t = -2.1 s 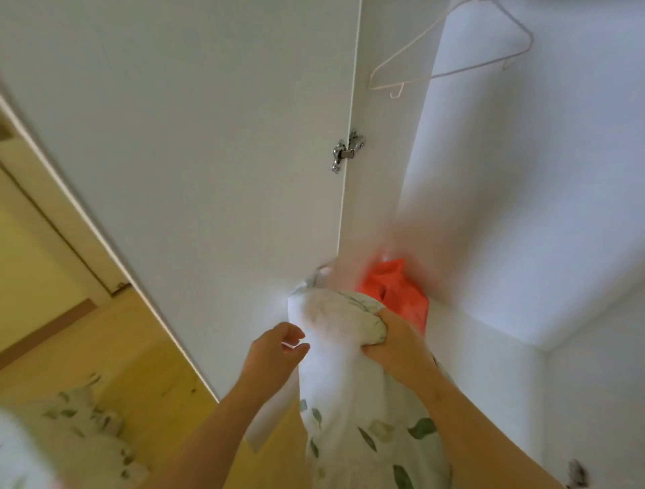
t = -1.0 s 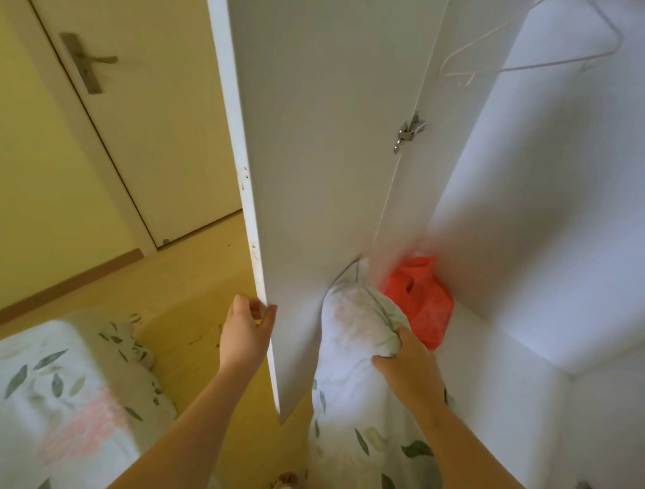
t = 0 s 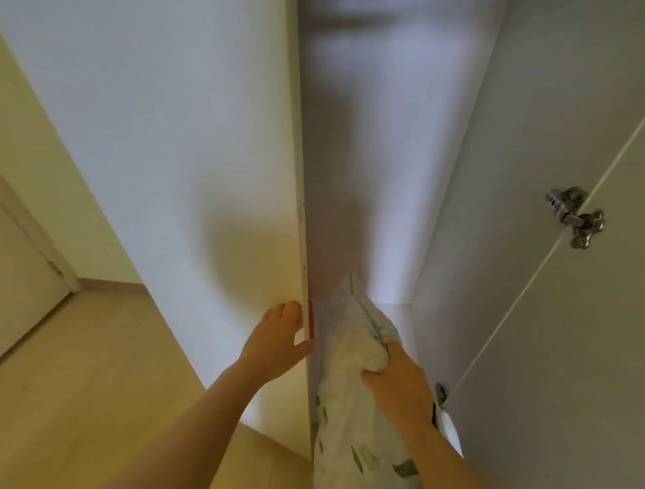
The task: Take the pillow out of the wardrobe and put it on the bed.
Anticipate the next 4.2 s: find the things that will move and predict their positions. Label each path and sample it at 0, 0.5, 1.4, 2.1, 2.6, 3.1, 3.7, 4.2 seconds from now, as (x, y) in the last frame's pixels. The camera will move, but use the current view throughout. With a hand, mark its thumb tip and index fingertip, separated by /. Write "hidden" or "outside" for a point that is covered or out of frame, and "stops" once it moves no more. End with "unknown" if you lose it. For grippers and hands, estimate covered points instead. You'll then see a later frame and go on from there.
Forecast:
floral pillow: (363, 408) (366, 351) (394, 413) outside outside outside (239, 446) (204, 358)
white wardrobe door: (192, 192) (229, 156) (293, 341) stops
white wardrobe door: (569, 363) (569, 363) (569, 363) (569, 363) outside outside (583, 212) (515, 154)
left hand: (318, 333)/(302, 319) (330, 311)/(320, 290) (397, 379)/(429, 341) outside outside outside (272, 397)/(289, 366) (234, 300)/(233, 280)
right hand: (368, 357)/(370, 356) (379, 311)/(384, 311) (410, 371)/(422, 359) outside outside outside (384, 363)/(390, 396) (329, 226)/(341, 232)

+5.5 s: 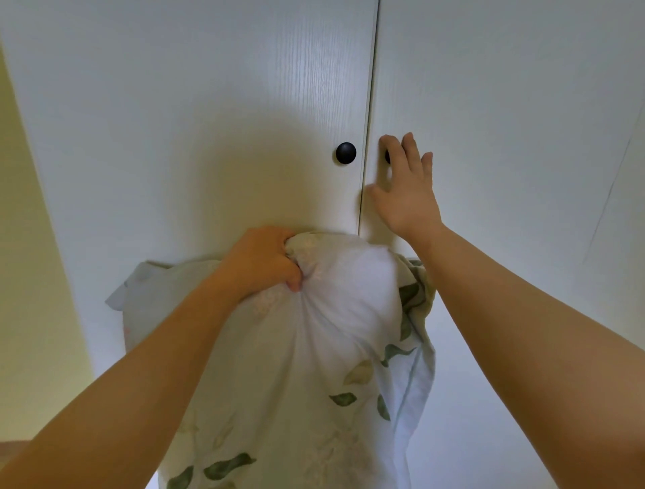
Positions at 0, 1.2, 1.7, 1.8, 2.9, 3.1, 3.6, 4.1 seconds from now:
floral pillow: (292, 378) outside outside outside outside outside hidden hidden
white wardrobe door: (499, 192) (461, 342) (461, 342) (461, 342) hidden hidden hidden hidden
left hand: (301, 288)/(304, 265) (350, 446)/(348, 410) outside outside outside outside unknown
right hand: (376, 186)/(381, 143) (353, 443)/(356, 400) outside outside outside outside unknown

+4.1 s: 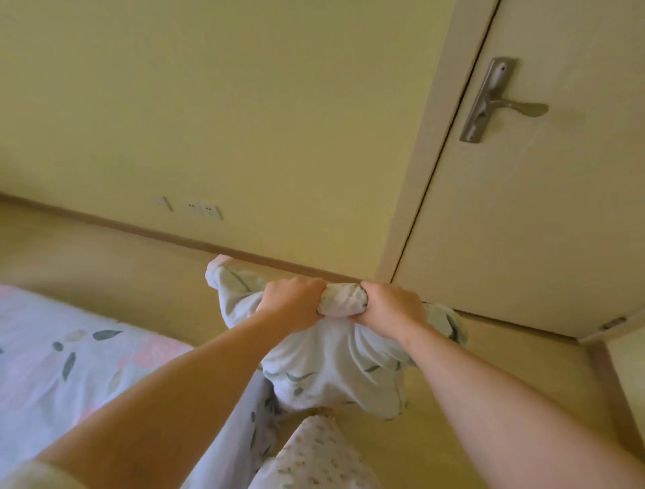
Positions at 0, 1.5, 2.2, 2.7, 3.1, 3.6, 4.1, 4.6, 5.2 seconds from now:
floral pillow: (335, 353) (184, 184) (43, 175) outside outside outside outside outside outside
left hand: (326, 303)/(318, 295) (154, 173)/(145, 177) (7, 163)/outside outside outside outside outside outside outside
right hand: (342, 308)/(354, 300) (163, 163)/(166, 170) (18, 154)/(26, 158) outside outside outside outside outside outside

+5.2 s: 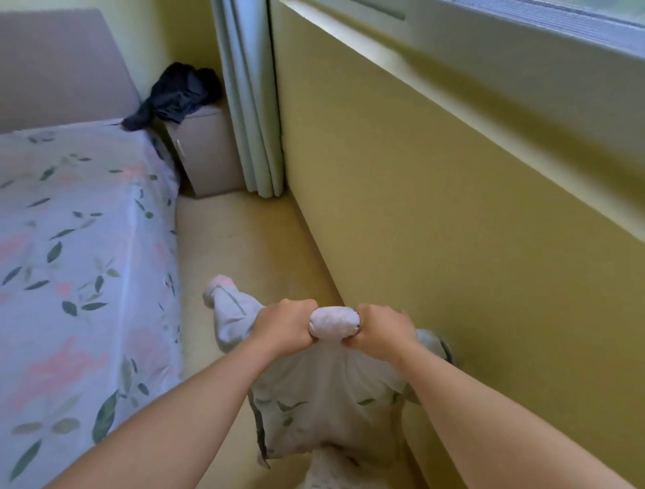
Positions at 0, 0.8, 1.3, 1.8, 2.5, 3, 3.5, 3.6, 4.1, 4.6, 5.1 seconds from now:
floral pillow: (328, 388) (238, 210) (186, 162) (191, 130) (107, 101) (87, 111) (90, 147) (92, 153) (103, 162) (108, 172) (108, 165)
left hand: (320, 327)/(312, 318) (219, 181)/(216, 181) (171, 144)/(168, 145) (172, 116)/(166, 118) (83, 89)/(77, 81) (41, 97)/(36, 99) (43, 148)/(23, 144) (72, 154)/(45, 157) (97, 164)/(77, 170) (102, 177)/(82, 188) (90, 169)/(89, 176)
right hand: (347, 331)/(355, 323) (238, 176)/(243, 174) (189, 140)/(193, 141) (183, 112)/(186, 114) (89, 78)/(86, 77) (58, 87)/(44, 84) (76, 138)/(55, 138) (82, 144)/(64, 146) (104, 158)/(90, 158) (112, 168)/(102, 160) (105, 155)/(107, 159)

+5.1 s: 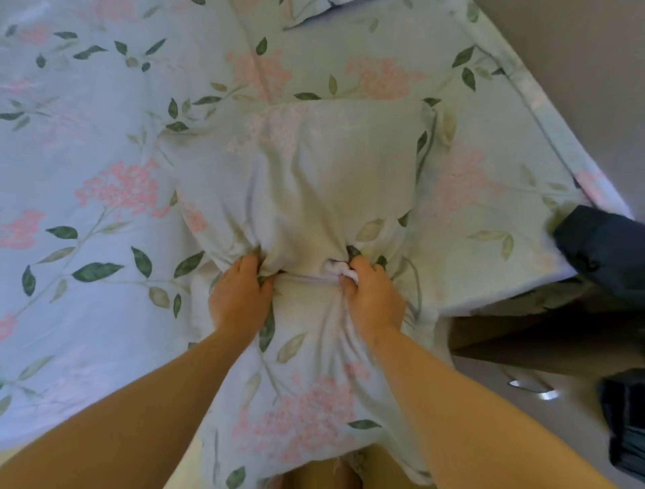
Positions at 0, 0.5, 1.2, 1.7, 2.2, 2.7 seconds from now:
floral pillow: (307, 287) (349, 211) (435, 47) (443, 88) (442, 73) (452, 86)
left hand: (269, 264)/(255, 265) (297, 110)/(282, 123) outside (417, 52)/(380, 37) (402, 24)/(369, 34) (436, 87)/(394, 72)
right hand: (344, 268)/(349, 265) (405, 143)/(411, 157) outside (484, 43)/(507, 25) outside (520, 59)/(541, 50)

